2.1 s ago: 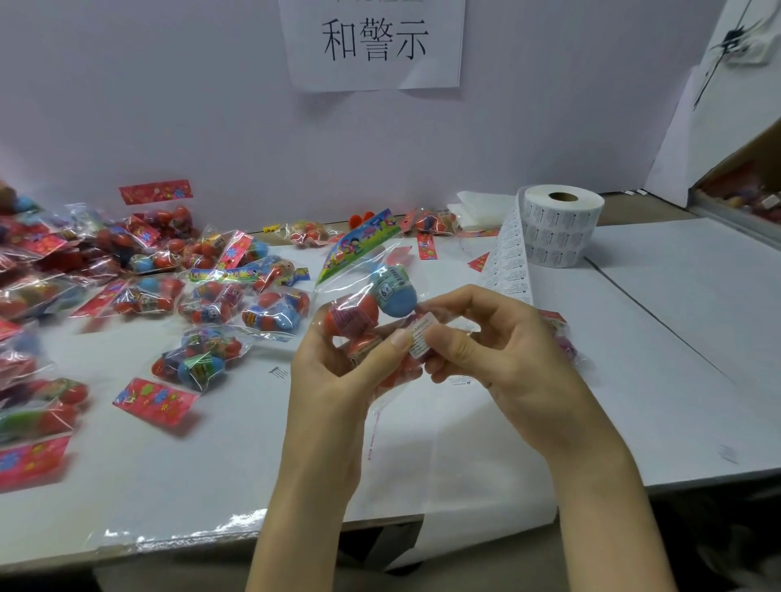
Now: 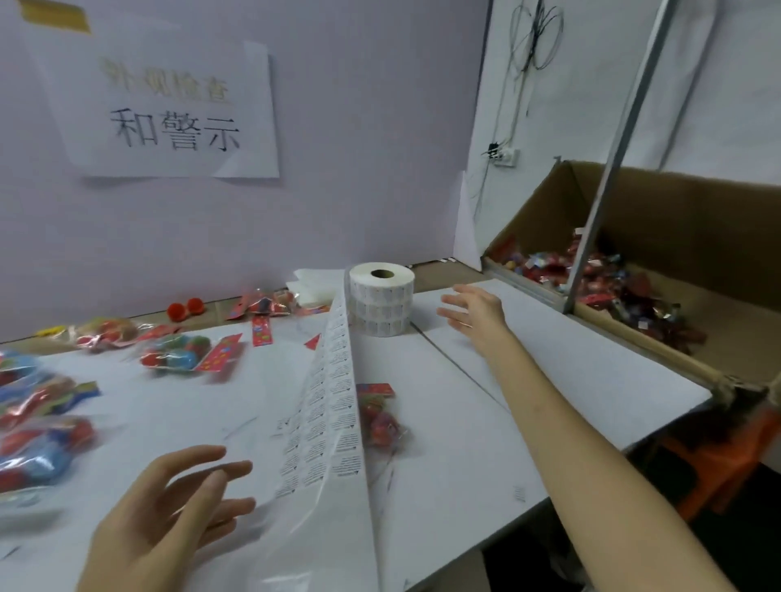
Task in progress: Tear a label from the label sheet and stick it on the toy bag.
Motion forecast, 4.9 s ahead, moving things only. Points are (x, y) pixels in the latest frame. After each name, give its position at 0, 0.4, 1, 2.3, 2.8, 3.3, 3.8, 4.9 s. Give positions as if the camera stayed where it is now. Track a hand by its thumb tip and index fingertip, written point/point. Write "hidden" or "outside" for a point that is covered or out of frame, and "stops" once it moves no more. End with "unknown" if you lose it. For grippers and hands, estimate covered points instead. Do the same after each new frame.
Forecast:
toy egg bag with red header: (185, 354) (185, 354) (172, 353) (158, 447) (168, 463) (176, 507) (158, 512) (203, 472)
left hand: (225, 474)/(235, 454) (225, 491)/(234, 476) (208, 496)/(217, 481) (152, 483)/(158, 437) (185, 488)/(180, 458) (172, 474)/(193, 476) (153, 475)/(184, 469) (217, 469)/(180, 414)
right hand: (460, 303)/(450, 293) (262, 319)/(253, 318) (190, 355)/(185, 347) (179, 393)/(182, 394) (192, 409)/(188, 407) (189, 438)/(194, 458) (195, 450)/(211, 468) (252, 402)/(250, 427)

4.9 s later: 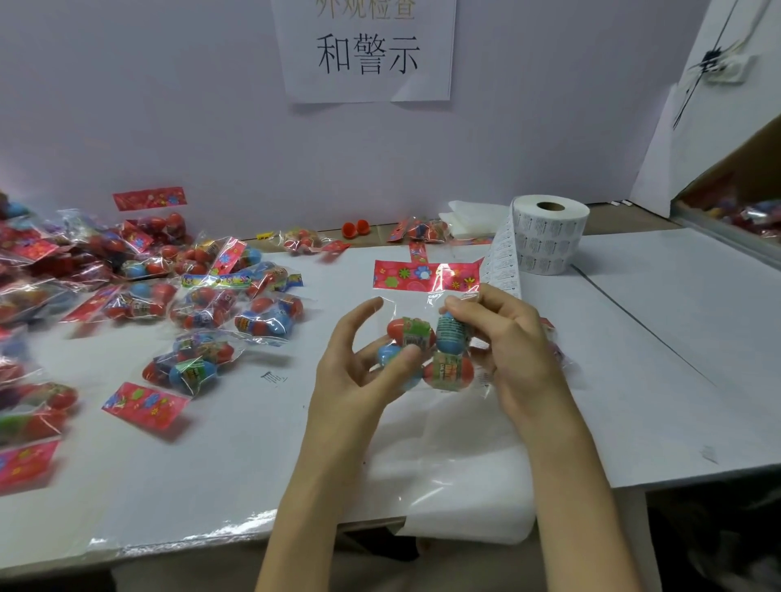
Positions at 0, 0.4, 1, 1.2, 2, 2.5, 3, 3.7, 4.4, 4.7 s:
toy egg bag with red header: (427, 332) (399, 331) (345, 372) stops
white label sheet strip: (478, 391) (478, 391) (484, 368) (480, 368) (469, 363) (485, 371) (486, 373) (491, 364) (501, 355) (501, 355)
small white label: hidden hidden hidden hidden hidden hidden hidden (442, 315) (407, 310) (424, 282)
left hand: (426, 339)/(389, 295) (348, 326)/(362, 305) (385, 343)/(345, 292) (432, 350)/(392, 309) (503, 368)/(476, 328) (490, 338)/(480, 333) (484, 339)/(483, 332) (422, 307)/(426, 305) (392, 326)/(376, 323) (365, 334)/(365, 317)
right hand: (442, 298)/(445, 315) (460, 284)/(440, 298) (499, 341)/(506, 301) (490, 330)/(487, 287) (474, 356)/(464, 311) (486, 356)/(477, 273) (477, 354)/(474, 264) (507, 360)/(499, 297) (413, 310)/(416, 321) (434, 294)/(434, 291)

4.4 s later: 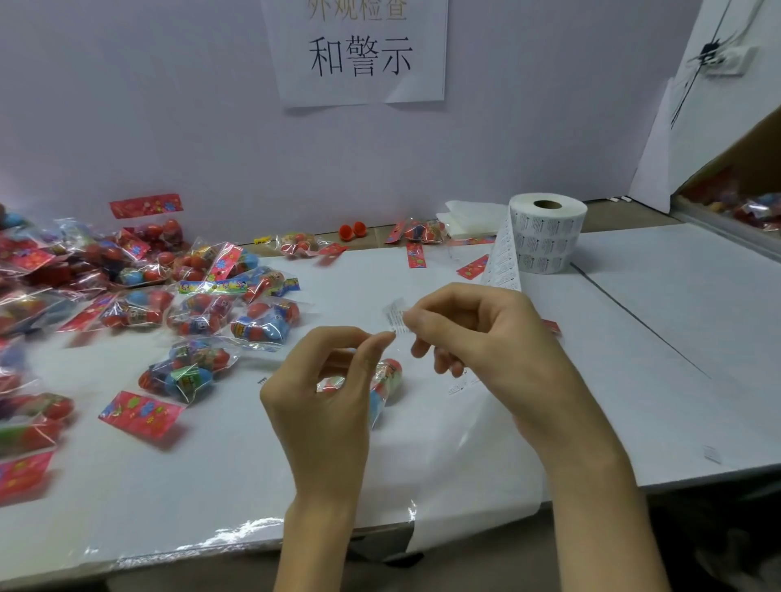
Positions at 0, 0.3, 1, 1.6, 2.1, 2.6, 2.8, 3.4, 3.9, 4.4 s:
toy egg bag with red header: (366, 386) (366, 386) (363, 343) (326, 315) (292, 324) (293, 329) (297, 328) (300, 325) (302, 321) (316, 320)
small white label: (398, 315) (416, 285) (413, 280) (412, 255) (370, 305) (358, 313) (361, 312) (363, 313) (359, 319) (368, 325)
left hand: (383, 331)/(368, 329) (358, 339)/(358, 322) (340, 337)/(323, 316) (378, 334)/(360, 311) (330, 328)/(334, 308) (342, 331)/(335, 303) (349, 330)/(338, 301) (357, 331)/(340, 305) (363, 333)/(354, 312) (374, 333)/(356, 316)
right hand: (405, 314)/(408, 326) (427, 297)/(426, 294) (386, 329)/(415, 285) (407, 291)/(413, 266) (367, 307)/(370, 319) (356, 309)/(355, 323) (359, 311)/(359, 325) (352, 314)/(373, 342) (360, 309)/(372, 305) (375, 314)/(383, 311)

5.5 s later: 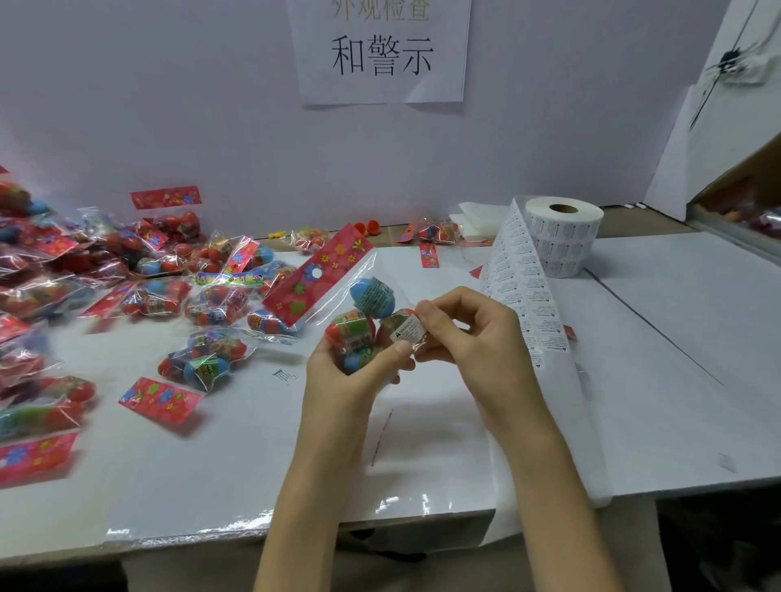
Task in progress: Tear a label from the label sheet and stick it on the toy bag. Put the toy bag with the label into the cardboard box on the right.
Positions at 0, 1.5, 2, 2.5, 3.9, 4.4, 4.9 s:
toy egg bag with red header: (356, 312) (391, 319) (495, 261) hidden hidden hidden hidden
toy egg bag with blue-green header: (273, 321) (273, 321) (273, 321) (273, 321) (322, 289) (357, 334) (384, 354)
small white label: (409, 331) (436, 362) (498, 309) hidden hidden hidden hidden
left hand: (411, 342)/(381, 317) (426, 352)/(414, 336) unknown
right hand: (421, 304)/(418, 320) (458, 267)/(449, 250) (536, 234)/(535, 229) (631, 253)/(623, 243) (343, 315)/(341, 268) (395, 314)/(389, 318) (405, 381)/(389, 339)

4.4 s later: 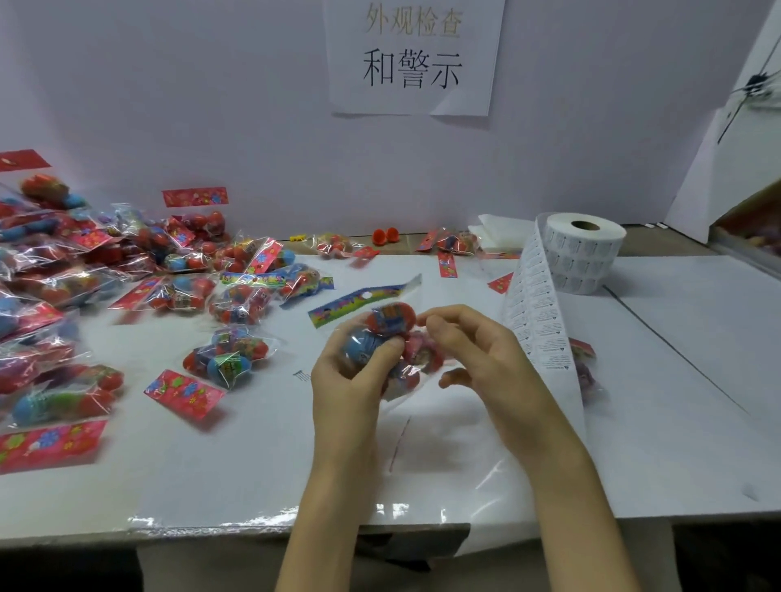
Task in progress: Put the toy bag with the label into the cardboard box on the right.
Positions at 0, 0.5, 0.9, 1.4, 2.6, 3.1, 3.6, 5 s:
toy egg bag with blue-green header: (381, 339) (406, 361) (407, 374) (424, 372) (389, 370) stops
white label sheet strip: (543, 366) (543, 366) (543, 366) (543, 366) (544, 380) (538, 385) (533, 387) (534, 413)
left hand: (397, 338)/(389, 314) (406, 329)/(415, 335) (405, 328)/(417, 349) (438, 345)/(429, 332) (547, 399)/(476, 342) (524, 406)/(481, 341) (520, 413)/(491, 342) (521, 385)/(503, 320)
right hand: (422, 322)/(414, 325) (428, 389)/(413, 347) (407, 349)/(407, 336) (430, 341)/(436, 338) (555, 349)/(551, 320) (520, 380)/(522, 345) (519, 375)/(519, 347) (484, 331)/(490, 291)

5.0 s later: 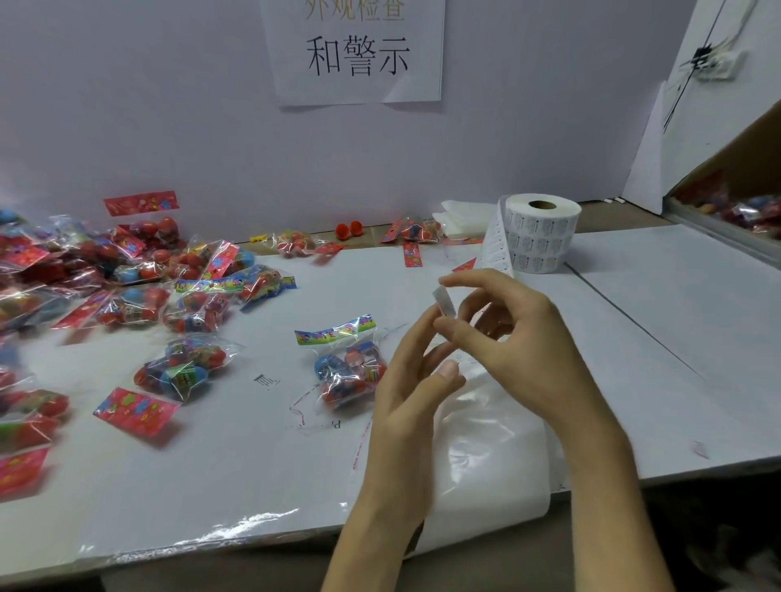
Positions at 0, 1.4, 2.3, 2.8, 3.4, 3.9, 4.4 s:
toy egg bag with blue-green header: (348, 367) (347, 335) (282, 327) (280, 328) (282, 327) (285, 320) (291, 321)
white label sheet strip: (486, 397) (481, 364) stops
small white label: (444, 300) (374, 280) (347, 319) (336, 324) (343, 320) (348, 319) (343, 325)
left hand: (470, 371)/(452, 307) (337, 340)/(350, 346) (292, 327)/(309, 303) (307, 334)/(307, 309) (328, 337)/(317, 309) (331, 335)/(320, 309) (331, 336)/(325, 309)
right hand: (435, 320)/(439, 278) (370, 312)/(372, 282) (340, 312)/(343, 325) (337, 318)/(333, 326) (340, 314)/(343, 329) (341, 311)/(345, 329) (341, 312)/(359, 300)

